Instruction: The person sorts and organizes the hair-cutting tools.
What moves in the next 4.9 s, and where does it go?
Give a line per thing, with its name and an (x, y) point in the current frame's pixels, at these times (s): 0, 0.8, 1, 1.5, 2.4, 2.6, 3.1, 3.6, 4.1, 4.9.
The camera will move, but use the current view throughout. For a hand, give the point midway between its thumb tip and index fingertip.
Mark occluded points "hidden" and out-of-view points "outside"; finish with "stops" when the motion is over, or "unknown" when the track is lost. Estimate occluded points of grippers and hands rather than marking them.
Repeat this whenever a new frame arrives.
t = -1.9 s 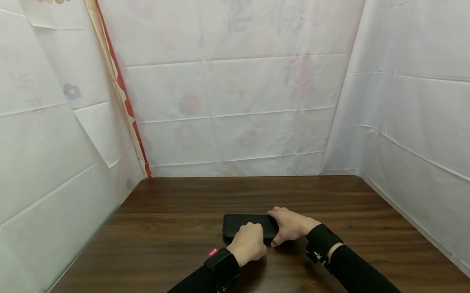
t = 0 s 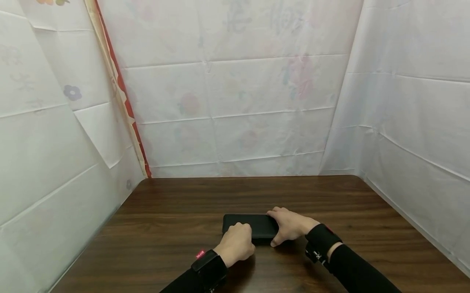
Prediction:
left hand: (244, 246) (240, 248) (241, 248) (239, 248) (238, 249) (237, 248) (233, 248) (230, 248) (226, 247) (226, 247)

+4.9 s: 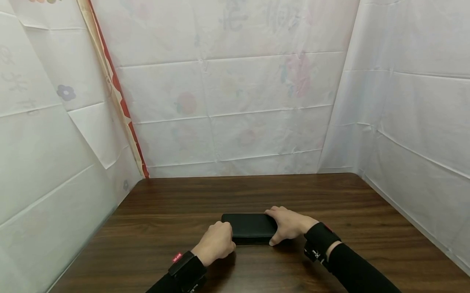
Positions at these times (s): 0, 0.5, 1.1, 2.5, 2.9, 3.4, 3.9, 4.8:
left hand: (224, 248) (222, 248) (220, 248) (218, 248) (216, 248) (217, 248) (217, 248) (212, 243)

